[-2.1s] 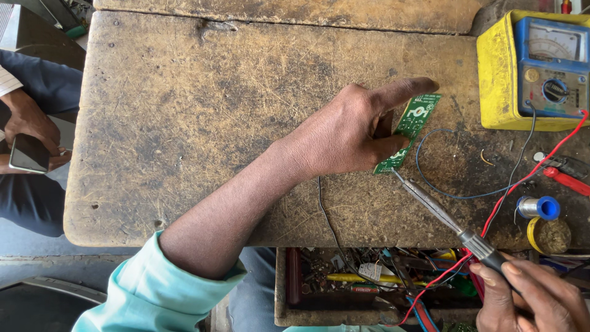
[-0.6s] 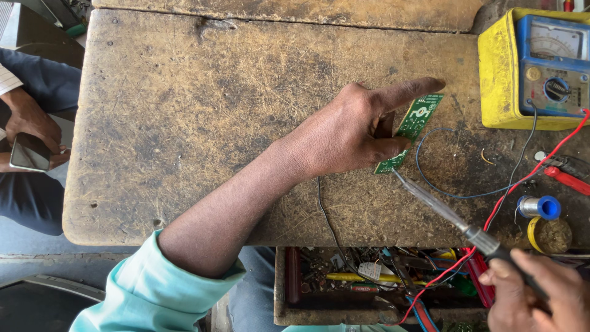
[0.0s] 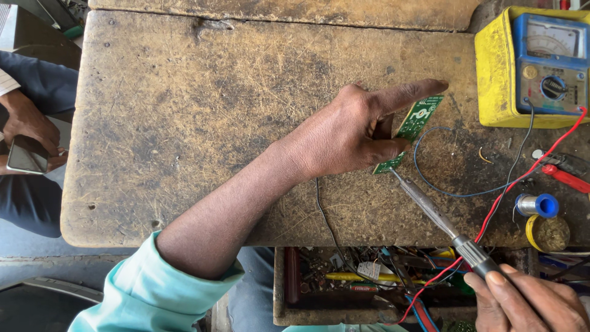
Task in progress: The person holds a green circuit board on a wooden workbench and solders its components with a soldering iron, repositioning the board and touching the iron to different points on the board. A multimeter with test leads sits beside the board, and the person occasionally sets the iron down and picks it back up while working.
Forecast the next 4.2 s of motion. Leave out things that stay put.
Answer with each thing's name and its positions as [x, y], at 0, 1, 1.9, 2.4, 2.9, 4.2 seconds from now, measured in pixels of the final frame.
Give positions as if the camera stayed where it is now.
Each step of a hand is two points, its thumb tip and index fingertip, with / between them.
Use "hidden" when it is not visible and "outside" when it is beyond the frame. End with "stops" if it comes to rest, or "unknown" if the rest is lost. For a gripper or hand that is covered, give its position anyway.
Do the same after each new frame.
soldering iron: [463, 244] [471, 240] [478, 229] [480, 223] [479, 224] outside
left hand: [403, 150]/[444, 75] [404, 150]/[446, 74] [406, 147]/[445, 72] [405, 146]/[446, 68] [404, 146]/[445, 68] [398, 153]/[433, 91]
right hand: [476, 282]/[492, 279] [487, 271]/[510, 264] [509, 248]/[520, 248] [505, 239]/[508, 236] [509, 242]/[508, 242] outside

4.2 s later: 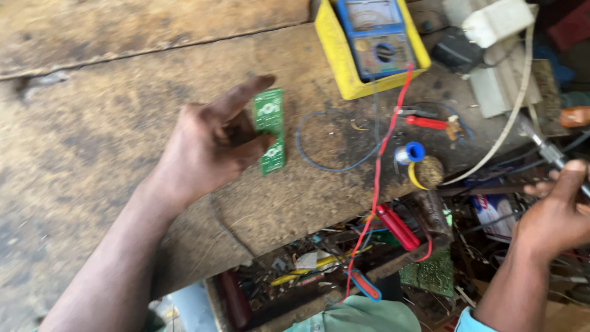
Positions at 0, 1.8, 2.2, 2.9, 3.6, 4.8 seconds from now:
red-handled screwdriver: [424, 122] hidden [344, 196] [324, 183] [325, 180] [331, 183]
left hand: [267, 142]/[270, 79] [272, 137]/[274, 81] [275, 144]/[275, 92] stops

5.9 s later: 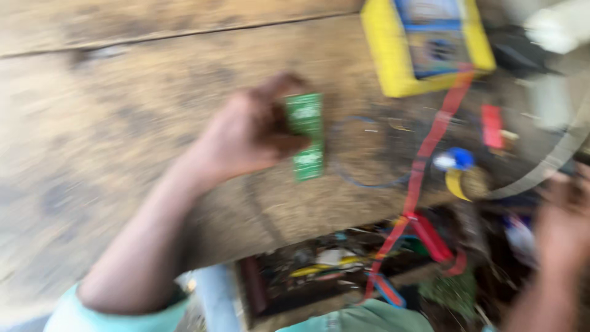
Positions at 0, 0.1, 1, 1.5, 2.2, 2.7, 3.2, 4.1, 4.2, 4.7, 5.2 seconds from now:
green circuit board: [306, 136] [310, 133] [310, 129] [310, 127] stops
soldering iron: hidden hidden [468, 205] [426, 196] [421, 203] [424, 200] [419, 205] [421, 202] [422, 201] [426, 198] [427, 198]
left hand: [301, 145]/[310, 100] [306, 138]/[311, 97] [310, 135]/[313, 93] [307, 137]/[312, 91] [309, 138]/[311, 88] [310, 139]/[313, 85] [311, 139]/[313, 88] [310, 137]/[314, 85] stops
right hand: [535, 180]/[554, 172] [501, 180]/[516, 171] [464, 222]/[480, 211] [448, 220]/[468, 213] [444, 233]/[459, 216] [448, 230]/[468, 222] [440, 233]/[459, 220] [443, 230]/[463, 222] [447, 230]/[465, 223] [455, 225]/[471, 220] [460, 222]/[473, 214]

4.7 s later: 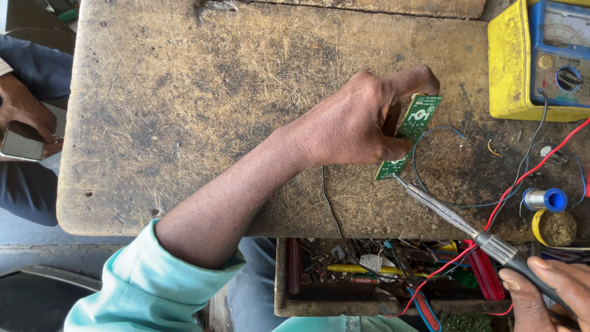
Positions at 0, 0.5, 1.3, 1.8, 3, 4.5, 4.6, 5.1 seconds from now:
soldering iron: [485, 240] [486, 240] [492, 223] [488, 220] [485, 228] [484, 224] [485, 229] [486, 231]
right hand: [514, 279]/[534, 278] [519, 276]/[538, 273] [534, 237]/[534, 235] [525, 233]/[523, 235] [519, 250]/[533, 247] [511, 241]/[515, 236] [514, 248]/[524, 241] [520, 257]/[533, 249]

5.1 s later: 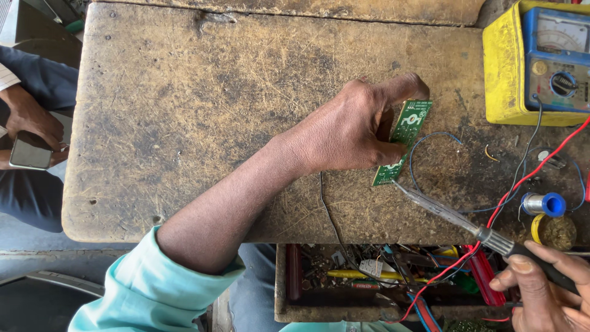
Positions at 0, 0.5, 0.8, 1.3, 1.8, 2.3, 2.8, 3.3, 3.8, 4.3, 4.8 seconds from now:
soldering iron: [487, 237] [535, 244] [486, 240] [483, 239] [484, 238] [481, 241] [481, 241] [480, 242] [476, 247] [485, 241] [484, 241]
left hand: [398, 153]/[423, 99] [398, 150]/[436, 92] [397, 152]/[435, 94] [399, 151]/[435, 95] [400, 152]/[436, 94] [399, 151]/[437, 94] [399, 152]/[436, 96] [399, 153]/[435, 96] [409, 156]/[448, 90] [402, 155]/[442, 90] [405, 156]/[443, 93]
right hand: [521, 263]/[534, 255] [580, 285]/[572, 277] [524, 270]/[543, 262] [513, 265]/[534, 268] [514, 271]/[534, 270] [502, 270]/[532, 274] [497, 270]/[535, 269] [496, 273]/[530, 273] [486, 282]/[519, 280] [510, 271]/[529, 266] [504, 274]/[532, 273]

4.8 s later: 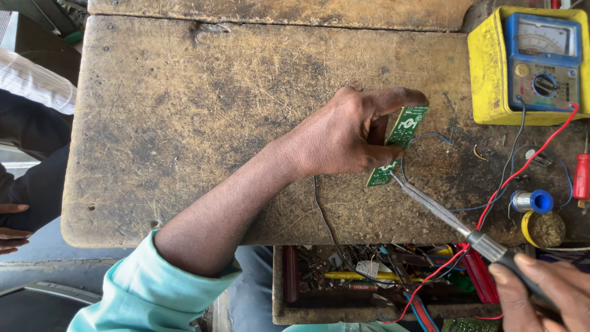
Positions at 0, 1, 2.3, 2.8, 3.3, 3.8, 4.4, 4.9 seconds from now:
green circuit board: [397, 146] [398, 148] [396, 149] [388, 153] [391, 150] [385, 151] [386, 150] [394, 144]
soldering iron: [478, 239] [474, 240] hidden hidden hidden outside outside hidden
red-handled screwdriver: [583, 172] [583, 172] [583, 172] [583, 172] outside outside outside [516, 235]
left hand: [396, 158]/[429, 96] [391, 158]/[427, 101] [394, 142]/[417, 106] [388, 143]/[402, 118] [391, 140]/[411, 114] [385, 143]/[401, 116] [385, 142]/[401, 113] [394, 133]/[415, 103]
right hand: [498, 271]/[524, 269] [491, 265]/[518, 257] outside outside outside [587, 255]/outside [568, 249]/outside [578, 256]/[587, 253]

